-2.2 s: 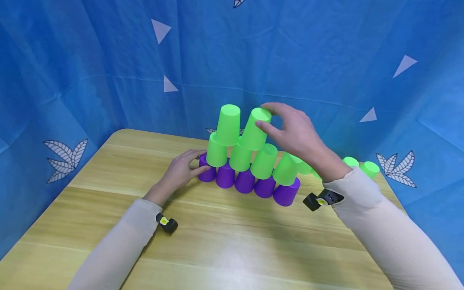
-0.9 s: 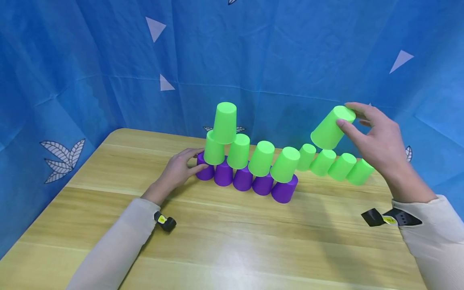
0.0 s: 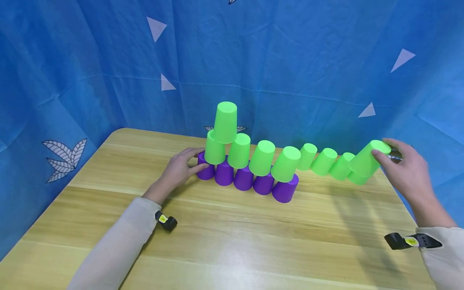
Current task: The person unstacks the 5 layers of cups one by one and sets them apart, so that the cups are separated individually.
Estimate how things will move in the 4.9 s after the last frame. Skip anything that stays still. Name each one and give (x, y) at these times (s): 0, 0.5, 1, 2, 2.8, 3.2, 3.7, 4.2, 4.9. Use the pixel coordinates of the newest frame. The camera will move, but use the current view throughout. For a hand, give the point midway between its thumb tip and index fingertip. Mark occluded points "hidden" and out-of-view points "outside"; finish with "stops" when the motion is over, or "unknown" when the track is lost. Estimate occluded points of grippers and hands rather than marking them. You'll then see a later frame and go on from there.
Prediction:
green plastic cup: (369, 159) (382, 176) (388, 183) (382, 175) stops
right hand: (378, 144) (391, 163) (398, 171) (396, 163) (398, 162) (391, 148) (345, 126) (288, 118) (227, 108)

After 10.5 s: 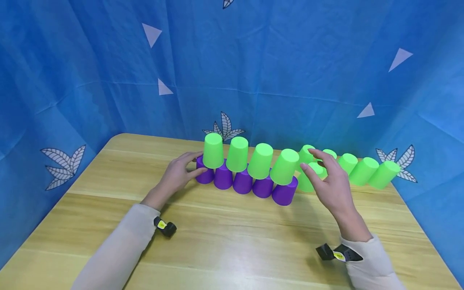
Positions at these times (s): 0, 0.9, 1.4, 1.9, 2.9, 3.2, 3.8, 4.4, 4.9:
green plastic cup: (284, 167) (286, 165) (316, 165) (343, 165) (333, 180) (332, 181) (329, 181) (324, 180) (324, 180)
right hand: (306, 158) (294, 155) (326, 155) (355, 153) (341, 170) unknown

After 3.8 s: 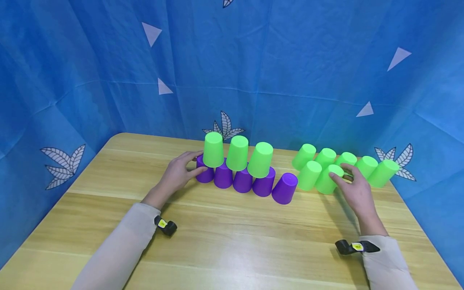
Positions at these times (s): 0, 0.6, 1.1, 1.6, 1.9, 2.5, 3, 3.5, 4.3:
green plastic cup: (260, 160) (260, 160) (260, 160) (260, 160) (260, 160) (259, 161) (265, 161) (295, 168) (340, 174)
right hand: (337, 167) (336, 160) (317, 162) (293, 163) (278, 156) (263, 149) (269, 150) (303, 157) (351, 163)

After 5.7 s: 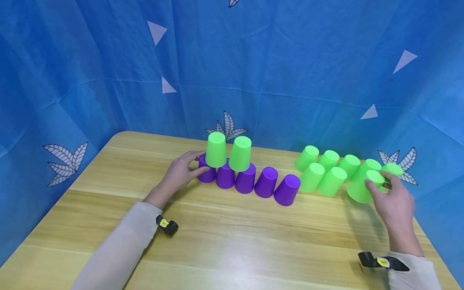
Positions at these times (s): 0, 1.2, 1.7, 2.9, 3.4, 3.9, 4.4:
green plastic cup: (364, 186) (354, 187) stops
right hand: (376, 175) (362, 178) (364, 176) (289, 160) (260, 150) (244, 143) (247, 144)

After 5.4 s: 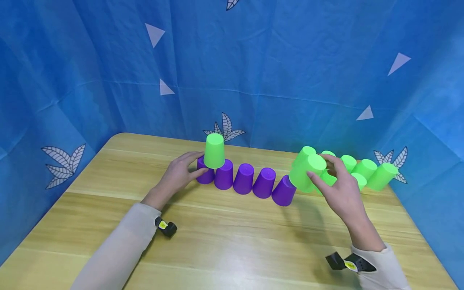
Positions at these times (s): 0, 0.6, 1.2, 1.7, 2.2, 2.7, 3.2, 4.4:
green plastic cup: (307, 172) (345, 175) (388, 177) (383, 187) (372, 191) (371, 191) (371, 191) (380, 185)
right hand: (315, 164) (355, 165) (401, 167) (395, 178) (383, 183) (381, 183) (383, 182) (340, 170)

